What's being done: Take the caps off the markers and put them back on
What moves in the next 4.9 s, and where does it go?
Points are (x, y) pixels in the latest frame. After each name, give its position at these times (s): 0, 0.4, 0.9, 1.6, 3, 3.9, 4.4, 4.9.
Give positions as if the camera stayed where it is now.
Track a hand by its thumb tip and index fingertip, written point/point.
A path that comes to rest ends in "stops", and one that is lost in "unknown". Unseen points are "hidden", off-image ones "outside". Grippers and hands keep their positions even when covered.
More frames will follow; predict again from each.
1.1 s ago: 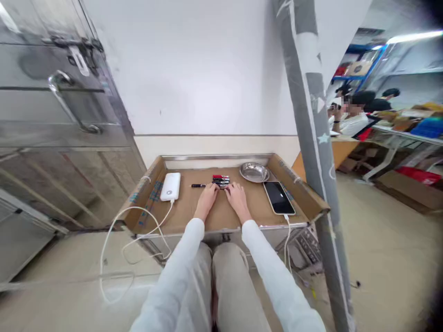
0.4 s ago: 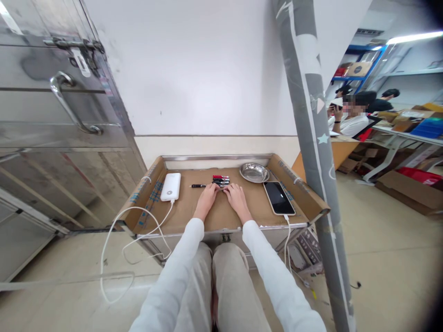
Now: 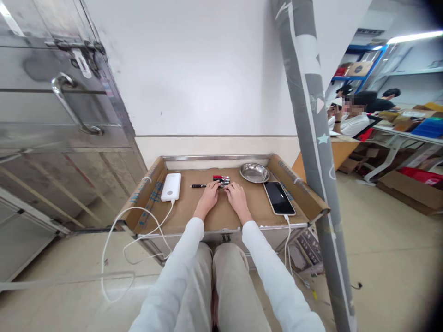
black marker: (222, 185) (224, 189) (217, 187) (200, 188) stops
black marker: (221, 183) (221, 183) (221, 183) (220, 183) (223, 185) (215, 185) (201, 191) (200, 191)
left hand: (217, 190)/(223, 185) (221, 191)/(221, 191) (218, 187)/(219, 186) (202, 189)/(206, 187) (221, 187)/(224, 183) (215, 188)/(215, 187) (205, 191)/(205, 188) (218, 188)/(219, 186)
right hand: (226, 190)/(225, 190) (230, 188)/(229, 187) (227, 192)/(220, 180) (230, 191)/(225, 183) (226, 188)/(225, 188) (225, 192)/(218, 181) (222, 188)/(218, 182) (229, 187)/(226, 181)

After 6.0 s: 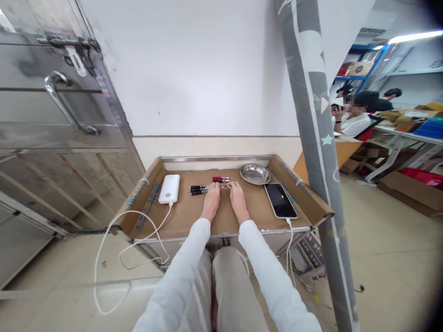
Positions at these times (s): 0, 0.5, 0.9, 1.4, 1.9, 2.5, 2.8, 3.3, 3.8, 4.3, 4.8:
black marker: (224, 185) (223, 184) (223, 183) (225, 181) (224, 189) (218, 189) (206, 191) (198, 193) stops
left hand: (218, 187)/(221, 189) (219, 187)/(221, 187) (221, 187)/(222, 186) (221, 185)/(223, 177) (221, 193)/(219, 192) (218, 191)/(218, 189) (212, 191)/(211, 189) (207, 195)/(208, 192) (218, 191)/(220, 186) (218, 190)/(220, 188) (219, 190)/(223, 184)
right hand: (231, 187)/(226, 186) (231, 185)/(226, 185) (227, 187)/(222, 182) (233, 186)/(228, 183) (232, 189)/(228, 187) (227, 191)/(221, 184) (224, 193)/(217, 180) (222, 185)/(218, 181) (228, 186)/(224, 184) (228, 189)/(226, 189) (227, 189)/(223, 191)

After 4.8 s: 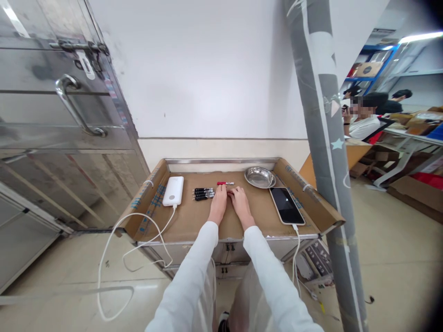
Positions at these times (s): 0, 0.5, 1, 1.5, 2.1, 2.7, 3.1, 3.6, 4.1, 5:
red marker: (226, 184) (235, 192) (222, 192) (202, 201) (204, 203) (204, 203) (207, 201) (221, 196) (228, 187) (227, 192)
left hand: (223, 193)/(227, 187) (234, 202)/(235, 199) (222, 198)/(225, 193) (209, 202)/(209, 197) (224, 200)/(225, 205) (225, 200)/(226, 206) (205, 202)/(205, 199) (221, 197)/(222, 196) (227, 185)/(225, 179) (223, 194)/(227, 189)
right hand: (232, 192)/(228, 194) (239, 191)/(236, 191) (231, 200)/(225, 190) (229, 203)/(226, 195) (235, 201)/(233, 194) (235, 201)/(233, 194) (233, 200)/(231, 195) (228, 185)/(224, 192) (235, 185)/(231, 188) (228, 195)/(222, 192)

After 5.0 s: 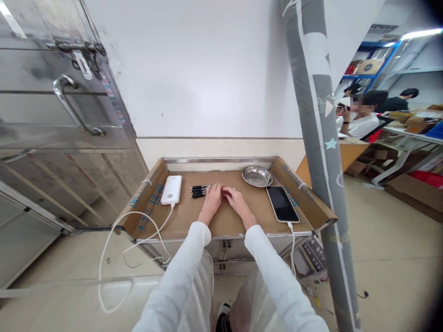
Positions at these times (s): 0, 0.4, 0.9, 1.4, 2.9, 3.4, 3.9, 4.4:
black marker: (199, 196) (199, 196) (199, 196) (199, 196) (219, 190) stops
left hand: (220, 193)/(224, 188) (223, 197)/(226, 195) (221, 193)/(221, 192) (220, 194)/(220, 193) (220, 191)/(218, 186) (212, 189)/(212, 184) stops
right hand: (226, 194)/(220, 191) (228, 195)/(226, 194) (233, 192)/(229, 191) (235, 193)/(231, 193) (226, 195)/(222, 191) (227, 194)/(224, 192) (232, 190)/(229, 189) (226, 196)/(222, 197)

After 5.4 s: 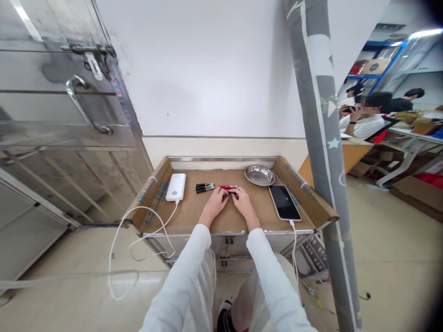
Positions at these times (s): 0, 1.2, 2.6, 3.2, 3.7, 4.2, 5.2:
black marker: (205, 190) (205, 190) (205, 189) (205, 189) (216, 187) (224, 190) (229, 191)
left hand: (227, 197)/(229, 196) (223, 193)/(227, 193) (207, 194)/(213, 189) (206, 192)/(205, 190) (217, 191)/(216, 190) (224, 193)/(223, 188) (225, 196)/(226, 197)
right hand: (233, 195)/(227, 192) (238, 193)/(232, 194) (230, 196)/(223, 194) (231, 197)/(224, 194) (231, 194)/(228, 183) (231, 196)/(224, 190) (237, 190)/(235, 190)

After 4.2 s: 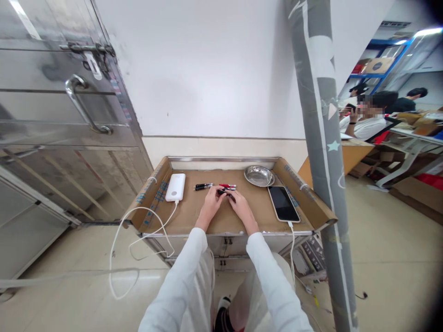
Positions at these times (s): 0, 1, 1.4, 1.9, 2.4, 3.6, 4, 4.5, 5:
black marker: (204, 188) (204, 188) (204, 188) (204, 188) (204, 188) (206, 188) (207, 189) (221, 190) (222, 189)
left hand: (224, 194)/(223, 189) (225, 197)/(225, 197) (220, 195)/(224, 193) (223, 198)/(224, 198) (222, 195)/(221, 192) (206, 191)/(206, 189) (212, 189)/(211, 189) (225, 193)/(223, 187) (215, 189)/(216, 184)
right hand: (230, 197)/(224, 191) (236, 191)/(235, 191) (228, 198)/(226, 195) (233, 200)/(226, 197) (234, 200)/(226, 197) (231, 199)/(224, 195) (231, 198)/(226, 187) (231, 197)/(225, 193) (230, 196)/(227, 191)

